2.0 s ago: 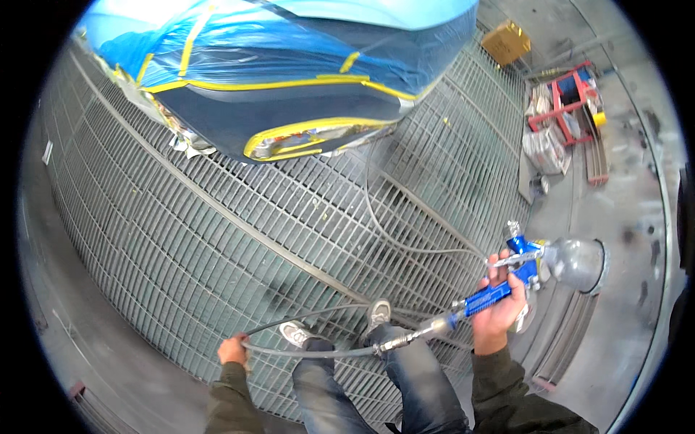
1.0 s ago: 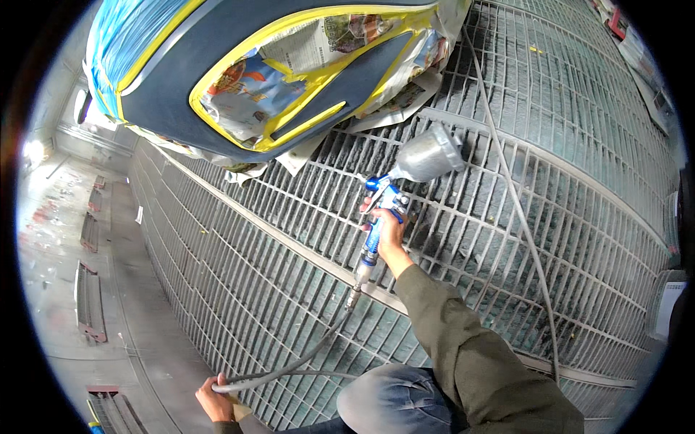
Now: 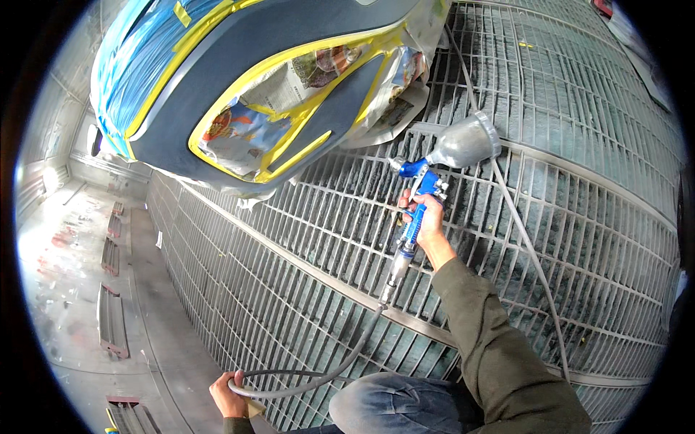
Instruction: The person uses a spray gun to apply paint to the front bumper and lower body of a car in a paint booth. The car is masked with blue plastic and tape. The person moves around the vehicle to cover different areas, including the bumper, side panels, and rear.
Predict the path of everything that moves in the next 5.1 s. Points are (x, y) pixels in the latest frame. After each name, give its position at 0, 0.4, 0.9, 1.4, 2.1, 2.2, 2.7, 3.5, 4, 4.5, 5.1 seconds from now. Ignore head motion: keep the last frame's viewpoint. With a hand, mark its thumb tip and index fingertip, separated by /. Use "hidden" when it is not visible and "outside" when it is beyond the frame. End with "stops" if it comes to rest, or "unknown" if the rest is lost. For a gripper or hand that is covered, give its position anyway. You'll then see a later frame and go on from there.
blue spray gun with grey cup: (428, 180) (427, 180) (454, 131) (486, 94) (310, 185) (313, 175) (428, 90) (408, 80) (207, 124) outside (103, 69)
grey air hose: (299, 388) (316, 378) (317, 394) (336, 387) (316, 368) (311, 367) (347, 349) (311, 340) (289, 378) (337, 352) (273, 429)
pale yellow cloth: (255, 408) (263, 400) (256, 399) (268, 390) (265, 393) (264, 394) (284, 380) (274, 380) (263, 380) (283, 363) (259, 383)
left hand: (238, 372)/(236, 378) (253, 363)/(248, 368) (241, 361)/(240, 367) (256, 352)/(251, 357) (260, 358)/(252, 360) (257, 357)/(248, 359) (281, 348)/(274, 343) (263, 348)/(253, 343) (248, 349)/(242, 348) (275, 331)/(265, 323) (246, 347)/(244, 350)
right hand: (416, 198)/(407, 194) (420, 205)/(410, 193) (445, 149)/(436, 147) (479, 116)/(459, 98) (321, 207)/(315, 208) (323, 198)/(316, 198) (431, 120)/(422, 113) (401, 123)/(394, 115) (229, 164)/(226, 167) outside (113, 85)/(121, 94)

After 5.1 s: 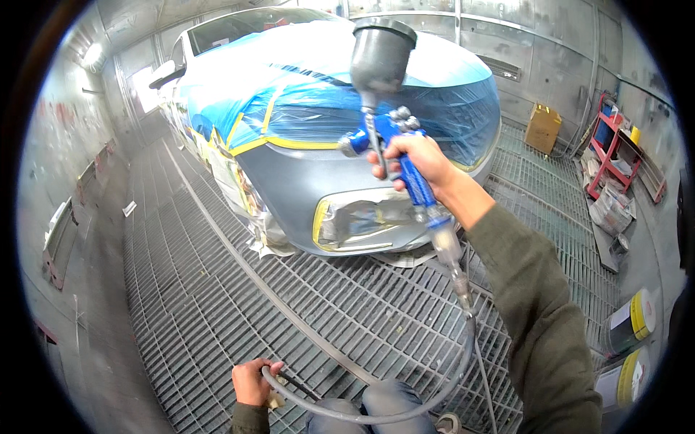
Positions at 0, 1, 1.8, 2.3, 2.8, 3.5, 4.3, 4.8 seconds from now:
blue spray gun with grey cup: (381, 128) (524, 171) (515, 192) (439, 205) (430, 165) (255, 166) (189, 150) (207, 193)
grey air hose: (353, 418) (420, 379) (391, 384) (324, 416) (181, 427) (93, 255) (135, 202) (164, 227)
pale yellow cloth: (275, 399) (321, 401) (303, 405) outside outside (82, 297) (130, 244) (153, 224)
left hand: (279, 364)/(269, 367) (326, 372)/(322, 363) (310, 377)/(304, 370) (295, 382)/(287, 385) (161, 431)/outside (103, 280)/(97, 281) (142, 213)/(149, 212) (166, 218)/(171, 215)
right hand: (386, 153)/(377, 158) (520, 183)/(517, 184) (513, 211)/(503, 203) (446, 232)/(428, 220) (416, 192)/(422, 179) (223, 185)/(250, 173) (170, 181)/(190, 138) (199, 218)/(209, 197)

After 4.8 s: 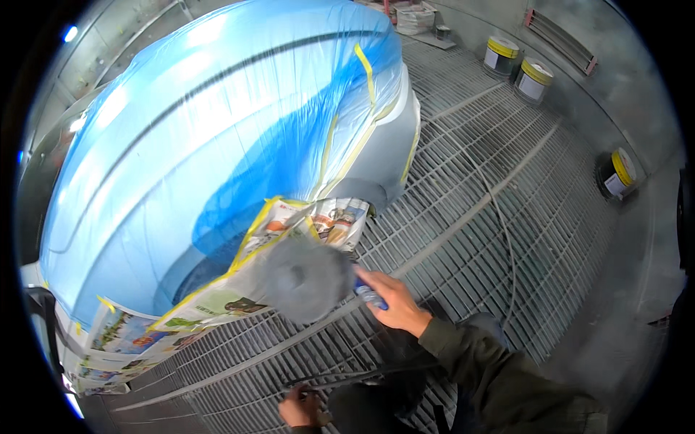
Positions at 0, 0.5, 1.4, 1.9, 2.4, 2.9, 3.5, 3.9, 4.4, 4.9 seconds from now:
blue spray gun with grey cup: (337, 282) (376, 253) (385, 245) (465, 208) (470, 238) (407, 260) (423, 217) (445, 177) (431, 222) (451, 181)
grey air hose: (358, 378) (298, 365) (292, 356) (299, 330) (374, 346) (381, 333) (413, 305) (421, 286) (421, 312) (439, 303)
pale yellow cloth: (323, 417) (258, 397) hidden hidden (328, 372) (352, 366) (371, 339) (369, 350) (390, 344) (398, 350)
left hand: (311, 394)/(304, 387) (246, 393)/(241, 390) (259, 395)/(251, 394) (262, 374)/(254, 372) (320, 354)/(317, 348) (339, 342)/(339, 329) (359, 312)/(353, 306) (358, 321)/(346, 316) (380, 322)/(376, 314) (388, 327)/(382, 321)
right hand: (371, 299)/(361, 267) (356, 273)/(354, 255) (370, 257)/(372, 251) (449, 210)/(454, 205) (463, 250)/(459, 242) (408, 271)/(400, 268) (423, 227)/(416, 227) (441, 187)/(436, 188) (433, 238)/(432, 240) (452, 196)/(451, 198)

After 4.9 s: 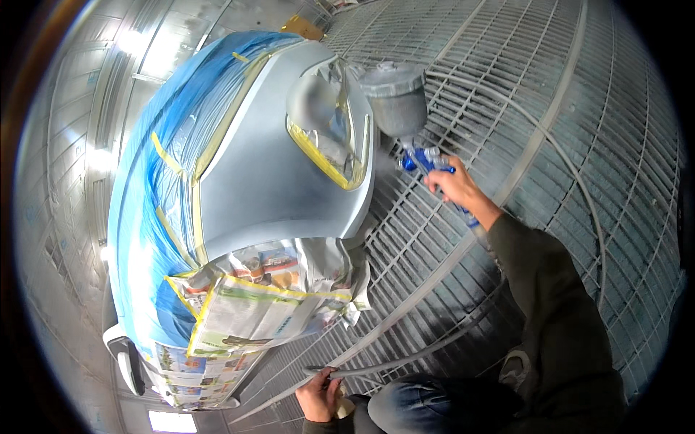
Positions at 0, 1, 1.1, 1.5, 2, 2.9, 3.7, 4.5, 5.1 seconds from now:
blue spray gun with grey cup: (418, 155) (368, 199) (368, 189) (343, 203) (321, 113) (190, 114) (187, 284) (475, 326) (223, 430)
grey air hose: (402, 361) (373, 370) (371, 369) (385, 370) (370, 377) (332, 399) (324, 414) (357, 401) outside
pale yellow cloth: (344, 407) (342, 400) (341, 398) (339, 394) (329, 397) (321, 399) (316, 403) (341, 393) hidden
left hand: (338, 379)/(331, 372) (336, 372)/(329, 363) (335, 372)/(328, 363) (331, 365)/(323, 357) (321, 369)/(312, 360) (315, 373)/(305, 365) (305, 381)/(297, 373) (345, 375)/(342, 366) (298, 418)/(301, 410)
right hand: (429, 179)/(431, 182) (390, 222)/(385, 215) (389, 212)/(385, 204) (367, 232)/(357, 207) (343, 145)/(337, 123) (203, 143)/(216, 111) (205, 311)/(205, 280) (477, 361)/(468, 332) outside

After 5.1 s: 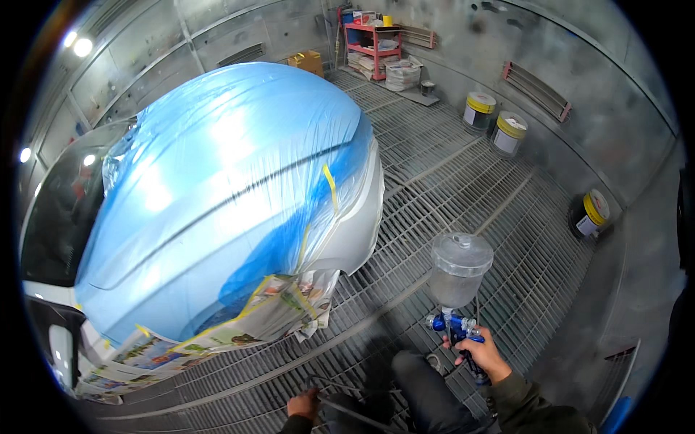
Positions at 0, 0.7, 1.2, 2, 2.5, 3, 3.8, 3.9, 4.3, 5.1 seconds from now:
blue spray gun with grey cup: (454, 320) (651, 289) (654, 274) (588, 111) (503, 74) (475, 67) (531, 65) (535, 65) (525, 63) (500, 48)
grey air hose: (353, 413) outside (487, 399) (514, 267) (539, 237) (565, 208) (569, 175) (568, 167) (566, 150) (532, 116)
left hand: (317, 399)/(316, 394) (348, 413)/(341, 413) (400, 424)/(386, 426) (460, 383)/(449, 386) (537, 305)/(531, 314) (578, 256)/(577, 262) (586, 240)/(587, 253) (588, 238)/(589, 251) (586, 217)/(587, 231) (568, 184)/(569, 195)
right hand: (458, 344)/(450, 332) (641, 322)/(638, 294) (644, 294)/(643, 277) (589, 128)/(583, 118) (510, 86)/(503, 85) (486, 76)/(478, 76) (539, 73)/(531, 73) (541, 72)/(534, 72) (533, 67)/(524, 69) (505, 48)/(501, 54)

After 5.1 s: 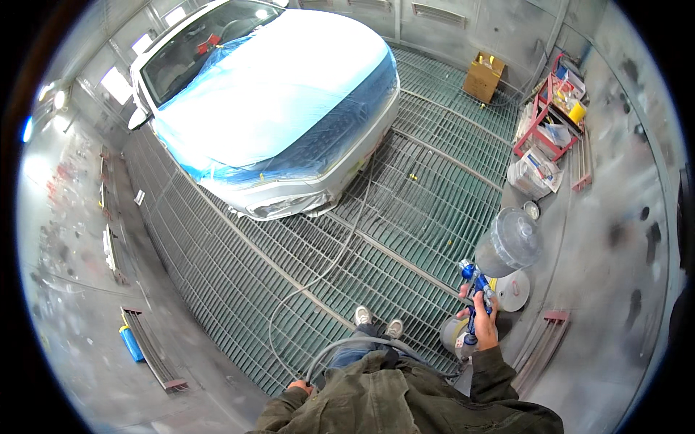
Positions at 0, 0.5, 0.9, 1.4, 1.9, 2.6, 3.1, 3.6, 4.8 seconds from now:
blue spray gun with grey cup: (481, 280) (457, 266) (436, 280) (418, 300) (377, 333) (306, 361) (318, 367) (322, 370) (298, 369)
grey air hose: (353, 340) (334, 333) (338, 348) (334, 386) (311, 409) (214, 381) (217, 380) (217, 381) (229, 373)
pale yellow cloth: hidden hidden hidden hidden (309, 427) (333, 415) (346, 416) (344, 419) hidden
left hand: (314, 387)/(305, 387) (328, 371)/(320, 375) (335, 379)/(329, 385) (326, 413)/(322, 417) (303, 418)/(297, 419) (332, 400)/(344, 389) (345, 400)/(357, 388) (341, 403)/(355, 391) (324, 416)/(322, 409)
right hand: (479, 291)/(468, 284) (452, 281)/(446, 272) (434, 297)/(429, 292) (416, 319)/(412, 314) (373, 352)/(370, 343) (304, 378)/(303, 357) (316, 383)/(315, 366) (316, 383)/(315, 367) (297, 379)/(296, 370)

